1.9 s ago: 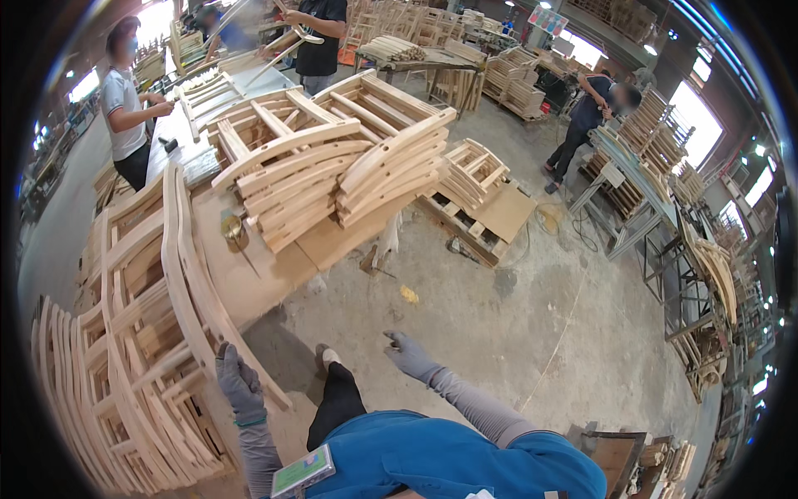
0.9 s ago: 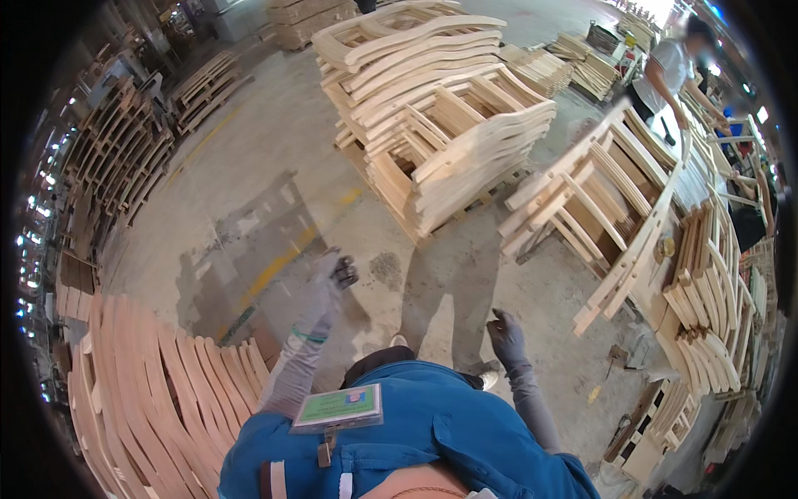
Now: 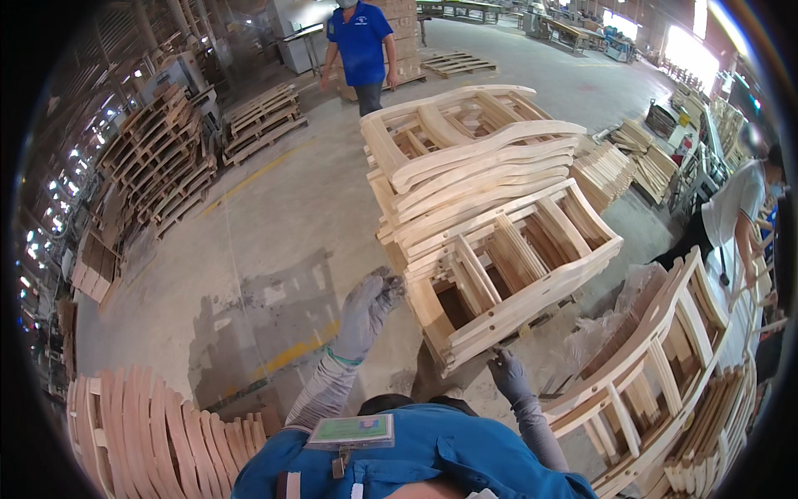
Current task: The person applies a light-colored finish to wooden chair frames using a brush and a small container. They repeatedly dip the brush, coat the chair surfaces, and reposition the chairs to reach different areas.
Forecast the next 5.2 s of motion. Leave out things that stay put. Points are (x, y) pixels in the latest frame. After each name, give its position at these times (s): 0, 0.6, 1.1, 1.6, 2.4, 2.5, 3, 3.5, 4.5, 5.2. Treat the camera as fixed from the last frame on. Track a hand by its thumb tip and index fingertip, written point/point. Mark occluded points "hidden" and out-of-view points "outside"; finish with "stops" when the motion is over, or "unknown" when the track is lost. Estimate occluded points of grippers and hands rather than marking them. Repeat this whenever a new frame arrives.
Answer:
tall wooden chair back frame: (468, 125) (468, 125) (474, 144) (479, 165) (631, 341) (647, 359) (666, 389) (670, 380) (697, 350) (696, 286)
left hand: (373, 281)/(387, 272) (427, 118)/(424, 122) (445, 130)/(447, 138) (417, 161)/(422, 154) (633, 206)/(636, 182) (627, 247)/(625, 233) (665, 352)/(664, 351) (632, 350)/(638, 349) (642, 381)/(644, 353) (509, 165)/(494, 153)
right hand: (491, 364)/(494, 350) (501, 334)/(508, 327) (486, 331)/(499, 329) (564, 183)/(573, 174) (644, 427)/(631, 399) (645, 445)/(640, 418) (660, 451)/(658, 443) (666, 412)/(663, 404) (672, 387)/(671, 385) (617, 374)/(646, 369)

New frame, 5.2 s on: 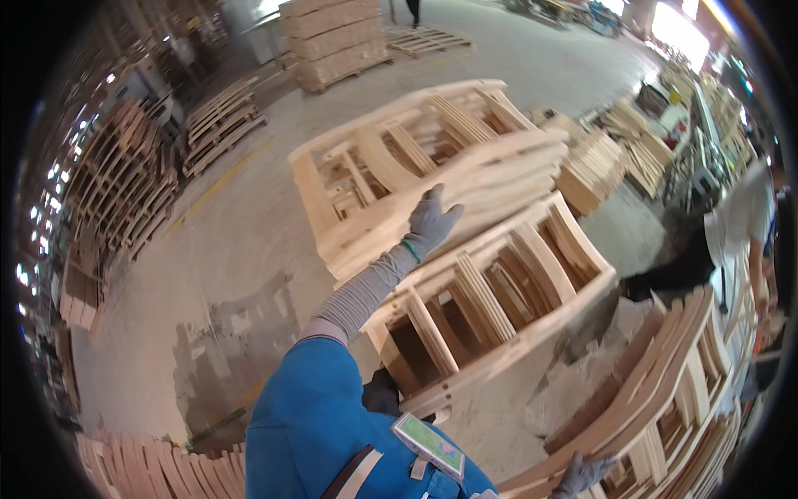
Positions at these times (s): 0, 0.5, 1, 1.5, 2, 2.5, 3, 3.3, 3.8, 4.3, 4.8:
tall wooden chair back frame: (430, 147) (404, 151) (397, 256) (453, 274) (561, 450) (610, 446) (658, 425) (659, 446) stops
tall wooden chair back frame: hidden hidden (435, 151) (435, 151) (435, 151) (435, 151) (435, 151) (435, 151) (425, 160) (471, 211) (493, 236)
left hand: (470, 212)/(452, 190) (381, 223)/(377, 208) (318, 356)/(315, 343) (320, 364)/(319, 351) (463, 349)/(485, 351) (601, 432)/(598, 416) (623, 420)/(634, 418) (573, 336)/(584, 326) (374, 264)/(364, 244) (404, 251)/(387, 216) (391, 256)/(390, 262)
right hand: (577, 455)/(609, 455) (529, 353)/(561, 337) (406, 221)/(424, 224) (446, 268)/(461, 269) outside (602, 493)/(601, 484) (607, 436)/(630, 440) (599, 447)/(623, 450) (527, 381)/(556, 375) (489, 317)/(494, 316) (513, 342)/(515, 346)

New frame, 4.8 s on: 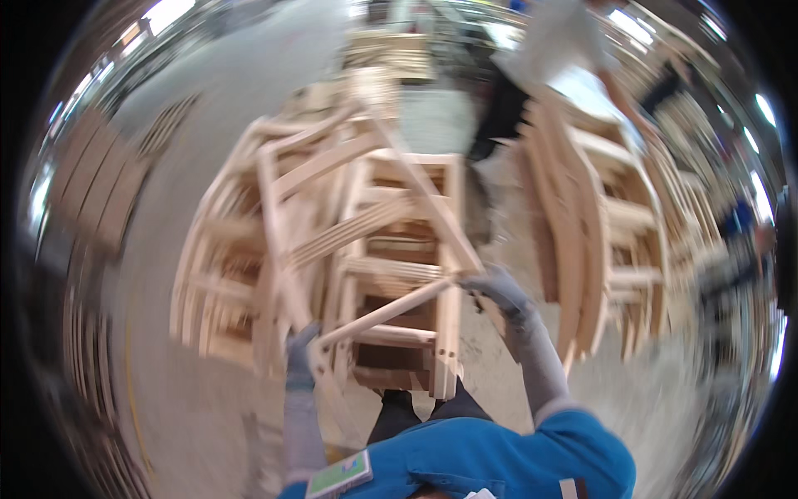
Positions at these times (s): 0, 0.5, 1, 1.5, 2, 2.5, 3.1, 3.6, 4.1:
tall wooden chair back frame: (355, 231) (490, 222) (616, 213) (641, 202) (638, 206) (632, 199) stops
tall wooden chair back frame: (227, 235) (227, 235) (227, 235) (227, 235) (227, 235) (237, 228) (298, 207) (329, 219) (439, 213)
left hand: (307, 329)/(311, 334) (413, 324)/(408, 317) (571, 247)/(558, 245) (617, 233)/(610, 224) (361, 272)/(345, 266) (284, 332)/(265, 323) (273, 280)/(250, 270) (263, 280)/(268, 286) (384, 302)/(381, 299)
right hand: (460, 281)/(462, 281) (587, 319)/(588, 307) (646, 317)/(641, 315) (672, 255)/(675, 252) (600, 279)/(628, 253) (501, 301)/(510, 281) (378, 300)/(379, 294) (436, 322)/(441, 314) (571, 373)/(573, 353)

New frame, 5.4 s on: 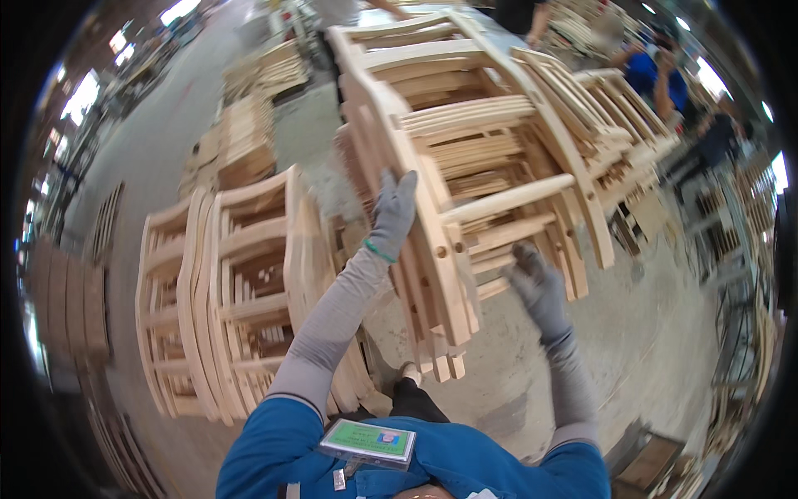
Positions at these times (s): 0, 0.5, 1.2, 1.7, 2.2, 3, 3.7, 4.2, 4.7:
tall wooden chair back frame: (468, 122) (445, 127) (461, 118) (467, 116) (472, 120) (469, 110) stops
left hand: (404, 175)/(383, 170) (211, 335)/(211, 332) (224, 373)/(212, 375) (222, 379)/(203, 379) (234, 392)/(211, 385) (446, 431)/(442, 407) (623, 343)/(622, 328) (671, 260)/(666, 250) (674, 168)/(664, 158)
right hand: (501, 273)/(521, 241) (437, 304)/(469, 266) (446, 295)/(491, 275) (441, 292)/(487, 273) (435, 289)/(474, 274) outside (583, 421)/(579, 420) (613, 396)/(610, 398) (676, 265)/(674, 267)

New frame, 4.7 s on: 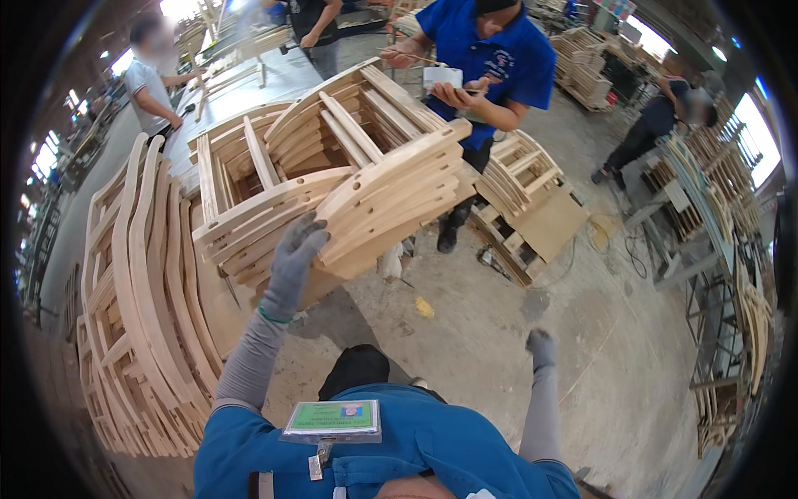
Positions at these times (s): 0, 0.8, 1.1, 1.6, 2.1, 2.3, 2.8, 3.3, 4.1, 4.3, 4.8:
short wooden chair leg frame: (378, 119) (382, 133) (373, 160) (347, 140) (292, 158) (282, 158) (287, 141) (282, 149) (273, 134) stops
left hand: (317, 234)/(314, 214) (347, 120)/(351, 127) (341, 125)/(342, 134) (327, 111)/(325, 123) (265, 135)/(264, 148) (255, 135)/(257, 148) (258, 119)/(257, 129) (262, 146)/(266, 142) (320, 279)/(299, 251) (297, 320)/(281, 296) (202, 347)/(188, 330)
right hand: (532, 331)/(529, 334) (476, 147)/(482, 137) (470, 166)/(468, 152) (463, 150)/(454, 140) (461, 170)/(454, 164) (468, 194)/(463, 189) (456, 252)/(457, 248) (448, 266)/(451, 262) (459, 393)/(461, 381) (464, 416)/(466, 405) (403, 345)/(402, 331)

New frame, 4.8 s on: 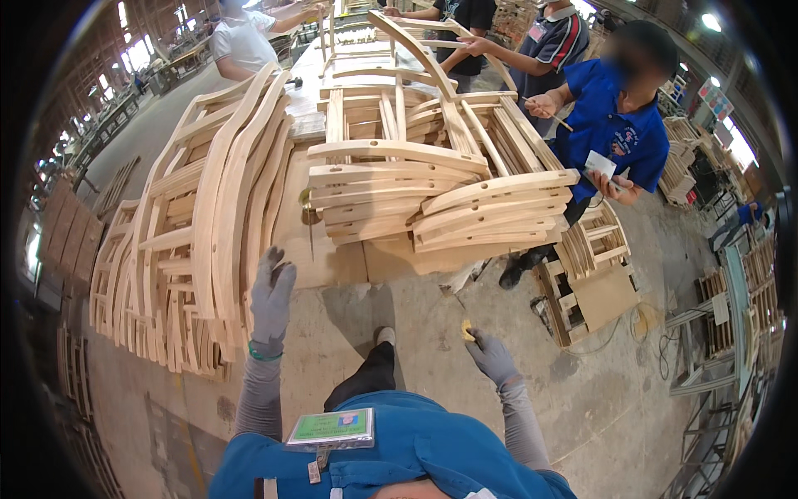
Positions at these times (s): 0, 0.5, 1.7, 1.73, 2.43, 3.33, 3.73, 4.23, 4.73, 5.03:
short wooden chair leg frame: (443, 62) (443, 62) (466, 94) (437, 105) (459, 101) (437, 116) (433, 113) (438, 117) (447, 121) (449, 124)
left hand: (288, 269)/(275, 248) (300, 147)/(294, 133) (300, 152)/(298, 146) (292, 160)/(288, 155) (294, 168)/(287, 156) (284, 155)/(285, 146) (279, 163)/(280, 153) (290, 156)/(291, 148) (302, 151)/(302, 142) (305, 150)/(305, 140)
right hand: (469, 344)/(471, 332) (490, 231)/(493, 220) (494, 77)/(487, 81) (479, 78)/(473, 86) (473, 90)/(476, 96) (461, 103)/(464, 109) (460, 105)/(465, 111) (472, 124)/(478, 124) (488, 140)/(495, 138) (492, 146)/(499, 143)

